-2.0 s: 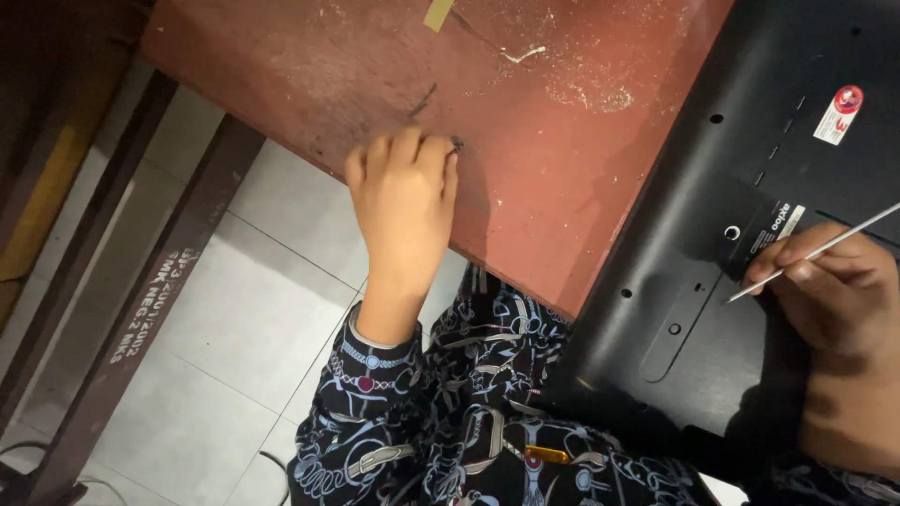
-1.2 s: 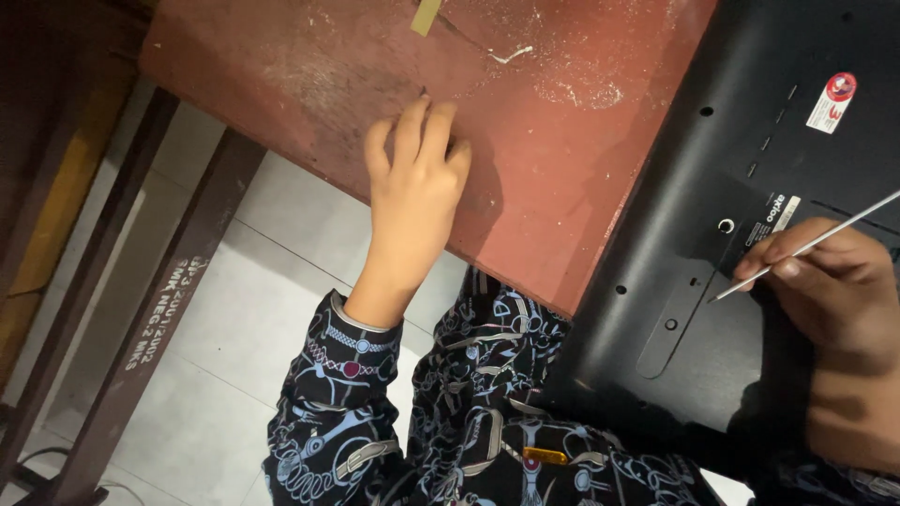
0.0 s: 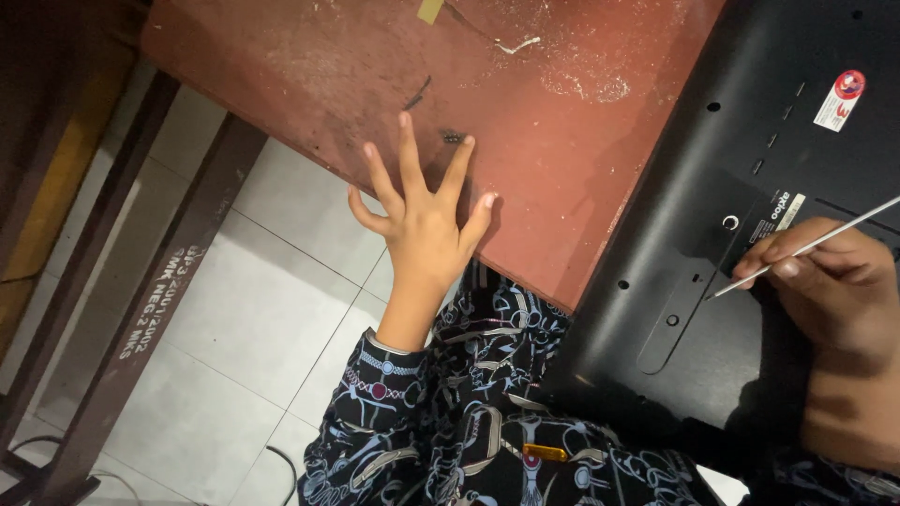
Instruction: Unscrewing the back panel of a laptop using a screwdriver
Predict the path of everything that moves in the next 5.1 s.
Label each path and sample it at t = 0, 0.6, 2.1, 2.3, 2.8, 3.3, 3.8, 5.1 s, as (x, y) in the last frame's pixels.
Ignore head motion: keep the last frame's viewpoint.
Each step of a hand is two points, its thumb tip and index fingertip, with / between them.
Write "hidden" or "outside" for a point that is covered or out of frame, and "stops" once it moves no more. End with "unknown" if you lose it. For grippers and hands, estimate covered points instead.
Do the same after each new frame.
left hand: (492, 197)/(469, 144) (488, 191)/(466, 143) (458, 156)/(452, 134) (458, 156)/(453, 137) (459, 156)/(451, 135) (457, 152)/(449, 120) (457, 152)/(451, 130) (458, 151)/(451, 127)

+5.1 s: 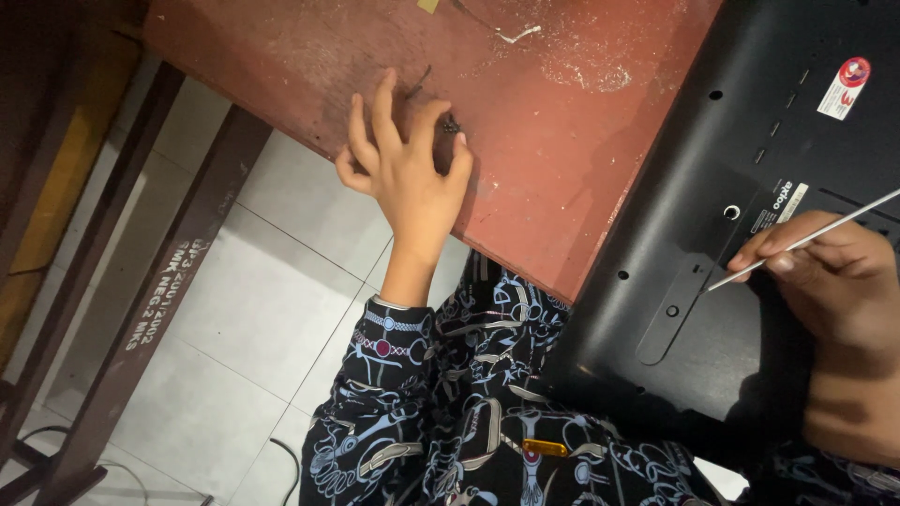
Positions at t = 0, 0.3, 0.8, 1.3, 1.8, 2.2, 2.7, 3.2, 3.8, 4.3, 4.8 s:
left hand: (458, 143)/(452, 118) (456, 143)/(455, 126) (458, 144)/(453, 116) (453, 144)/(465, 123) (458, 141)/(451, 104) (463, 114)/(470, 123) (465, 113)/(468, 121) (444, 113)/(454, 123) (445, 114)/(453, 123) (424, 144)/(453, 124) (424, 146)/(449, 125)

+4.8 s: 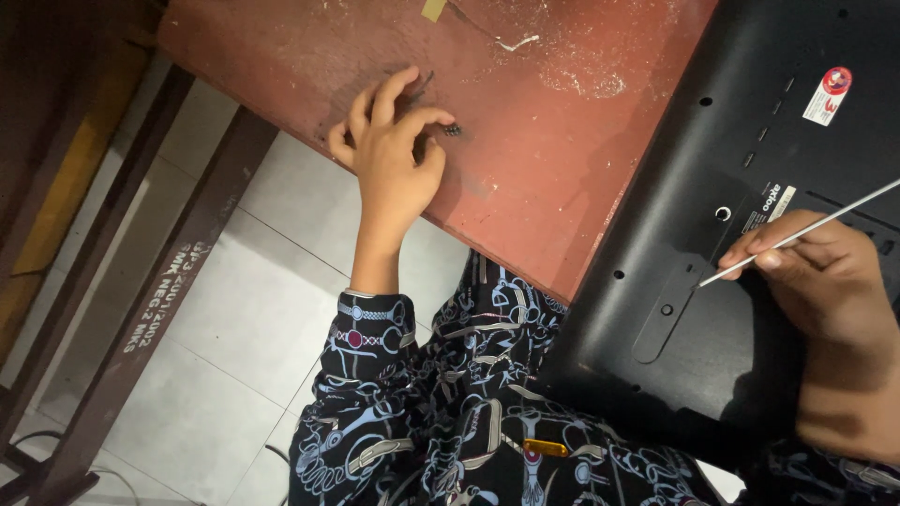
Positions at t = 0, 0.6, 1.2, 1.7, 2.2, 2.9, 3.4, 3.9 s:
long thin metal screwdriver: (800, 233) (802, 233) (798, 237) (796, 236) (796, 236) (799, 232) (801, 224) (892, 247)
left hand: (426, 150)/(450, 130) (437, 145)/(438, 137) (436, 142)/(436, 134) (435, 140)/(440, 137) (442, 147)/(442, 129) (443, 146)/(454, 139) (406, 160)/(398, 104) (589, 213)/(596, 192)
right hand: (761, 262)/(757, 252) (762, 261)/(758, 251) (760, 261)/(757, 250) (762, 263)/(756, 254) (759, 262)/(755, 251) (758, 260)/(753, 253) (746, 252)/(738, 248) (823, 222)/(826, 230)

